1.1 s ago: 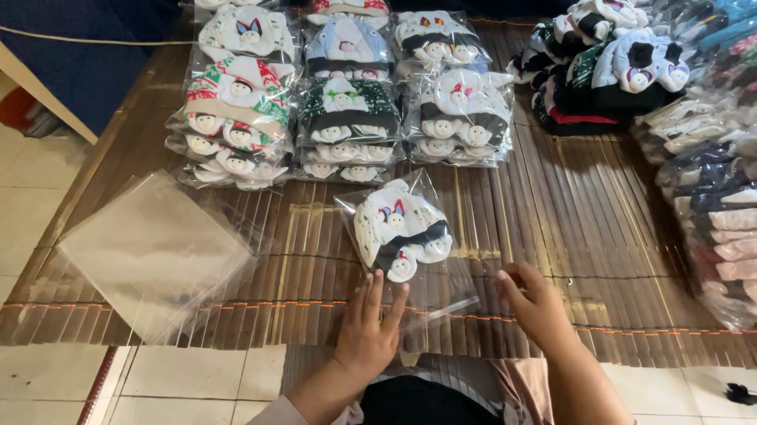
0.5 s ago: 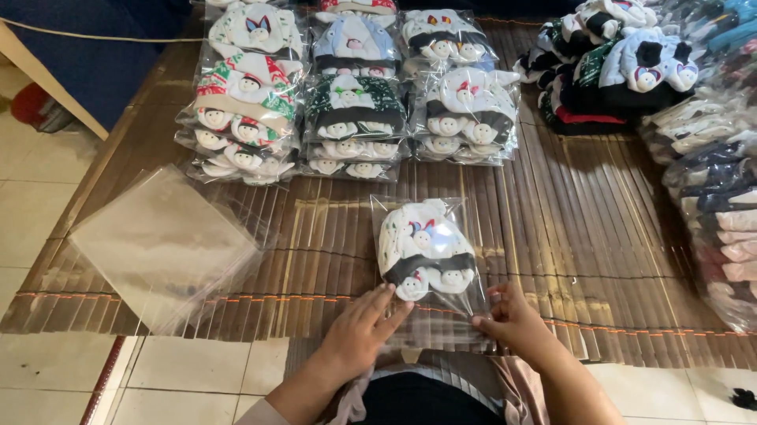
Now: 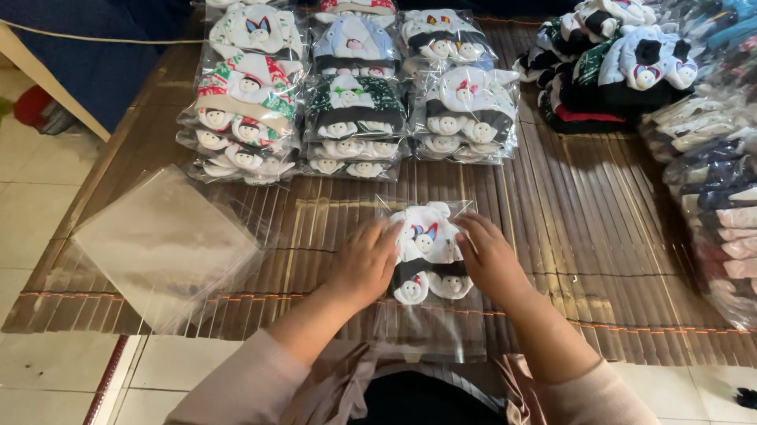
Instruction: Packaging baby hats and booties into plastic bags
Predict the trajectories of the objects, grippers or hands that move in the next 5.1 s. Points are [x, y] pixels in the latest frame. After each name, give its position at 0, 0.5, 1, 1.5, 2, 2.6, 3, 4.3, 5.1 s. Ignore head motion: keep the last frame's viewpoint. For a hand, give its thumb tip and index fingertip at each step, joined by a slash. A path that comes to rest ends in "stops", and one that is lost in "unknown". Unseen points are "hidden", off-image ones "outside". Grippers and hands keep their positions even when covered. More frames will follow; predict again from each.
left hand: [396, 250]/[399, 221] [372, 195]/[371, 200] [411, 211]/[414, 195] [427, 239]/[418, 205] [425, 240]/[418, 205] [424, 264]/[414, 213] [420, 252]/[412, 207] [375, 279]/[361, 256] [378, 273]/[363, 243]
right hand: [461, 235]/[458, 221] [472, 209]/[478, 210] [441, 216]/[441, 192] [429, 241]/[430, 209] [427, 242]/[431, 211] [428, 258]/[437, 220] [433, 251]/[442, 217] [463, 276]/[469, 267] [464, 272]/[474, 256]

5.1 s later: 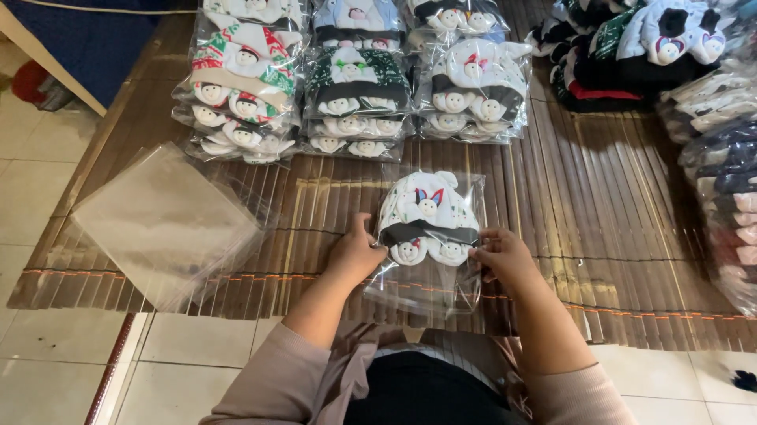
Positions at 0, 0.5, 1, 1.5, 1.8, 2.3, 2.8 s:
clear plastic bag with white baby hat and booties: [428, 229] [431, 228] [430, 227] [430, 226] [431, 227] [432, 227] [436, 211]
left hand: [384, 252]/[369, 222] [382, 256]/[372, 227] [390, 251]/[377, 242] [381, 252]/[376, 239] [375, 246]/[373, 240] [378, 252]/[371, 235] [380, 237]/[377, 204]
right hand: [472, 251]/[482, 236] [479, 255]/[481, 240] [472, 251]/[479, 247] [483, 258]/[485, 250] [482, 258]/[485, 255] [487, 259]/[486, 248] [495, 242]/[501, 215]

